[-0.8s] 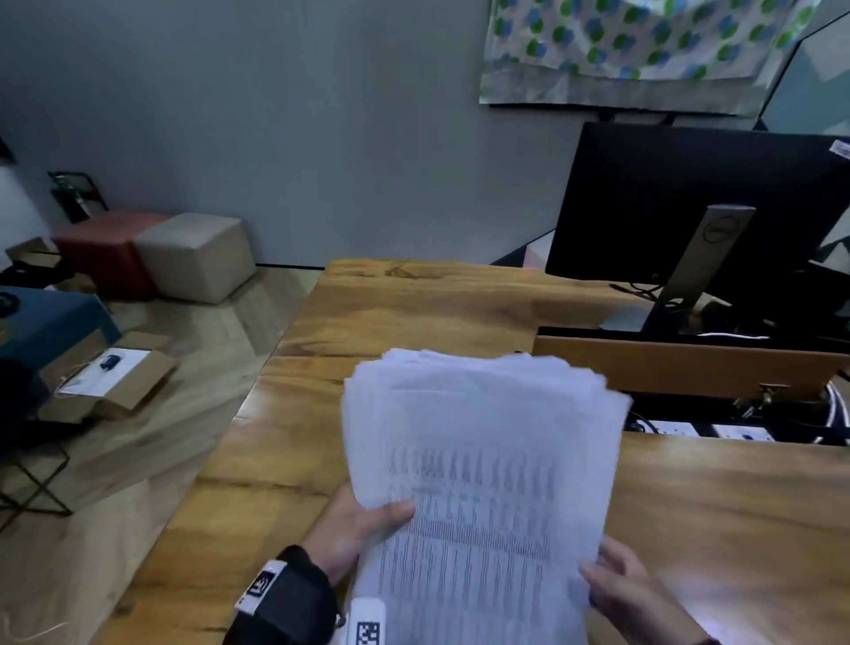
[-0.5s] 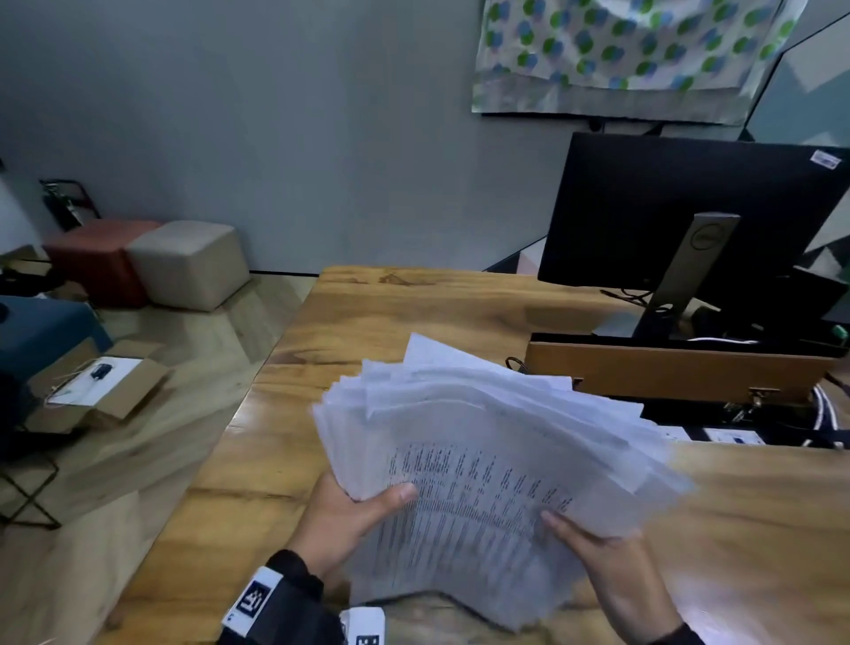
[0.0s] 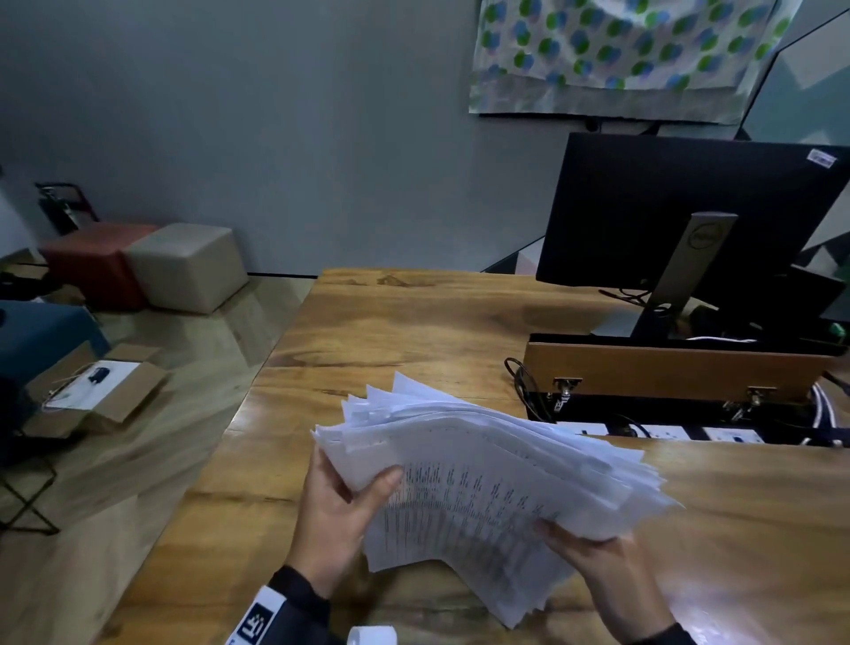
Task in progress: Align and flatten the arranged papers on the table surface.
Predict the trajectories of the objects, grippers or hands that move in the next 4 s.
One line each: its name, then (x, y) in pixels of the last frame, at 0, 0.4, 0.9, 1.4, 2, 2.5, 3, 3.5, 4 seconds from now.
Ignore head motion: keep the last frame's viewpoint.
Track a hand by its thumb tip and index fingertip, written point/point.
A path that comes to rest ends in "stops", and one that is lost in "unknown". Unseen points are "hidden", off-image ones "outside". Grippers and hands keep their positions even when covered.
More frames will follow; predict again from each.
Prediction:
stack of printed white papers: (471, 499) (474, 498) (488, 490) (478, 492) (459, 503) (462, 500) (464, 498) (466, 509) (463, 511)
left hand: (395, 478)/(365, 430) (328, 444)/(348, 449) (404, 487)/(363, 405) (416, 456)/(401, 411) (392, 466)/(378, 422) (412, 463)/(393, 423) (370, 398)/(354, 381) (397, 454)/(379, 411) (373, 395)/(363, 380)
right hand: (545, 571)/(537, 497) (535, 539)/(543, 489) (549, 521)/(549, 472) (552, 490)/(550, 457) (541, 486)/(533, 445) (520, 508)/(518, 451) (526, 497)/(523, 454) (521, 502)/(526, 454) (522, 509)/(518, 466)

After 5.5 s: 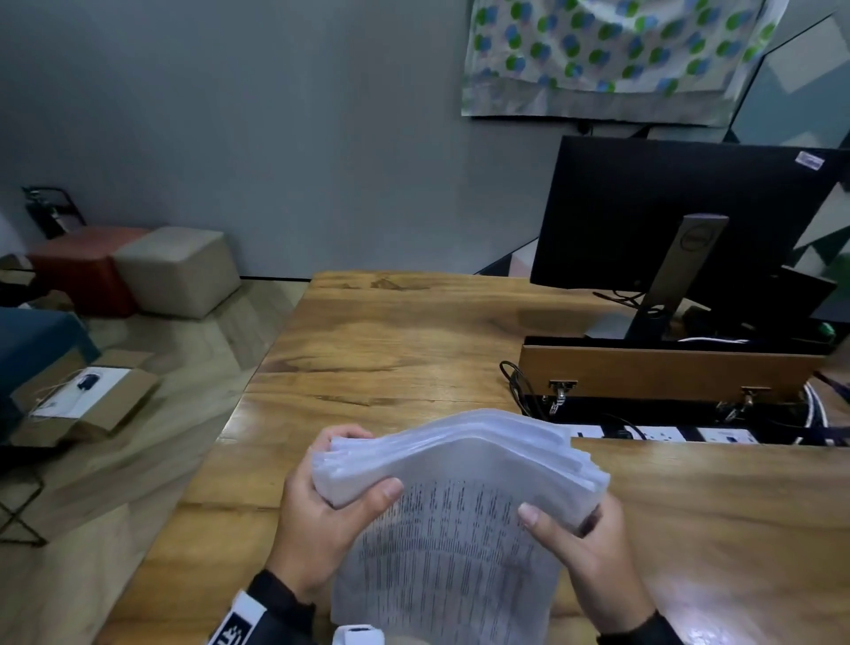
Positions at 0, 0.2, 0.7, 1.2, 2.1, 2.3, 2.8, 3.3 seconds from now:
stack of printed white papers: (454, 529) (450, 546) (448, 561) (452, 485) (442, 500) (448, 466) (444, 485) (434, 523)
left hand: (403, 495)/(370, 444) (382, 495)/(360, 438) (397, 555)/(383, 511) (386, 462)/(380, 417) (413, 517)/(390, 493) (402, 488)/(391, 461) (405, 559)/(389, 545) (366, 578)/(367, 571)
right hand: (520, 538)/(521, 475) (528, 526)/(536, 449) (510, 561)/(512, 480) (507, 524)/(513, 455) (485, 539)/(489, 525) (497, 511)/(503, 496) (499, 569)/(496, 570) (494, 584)/(485, 581)

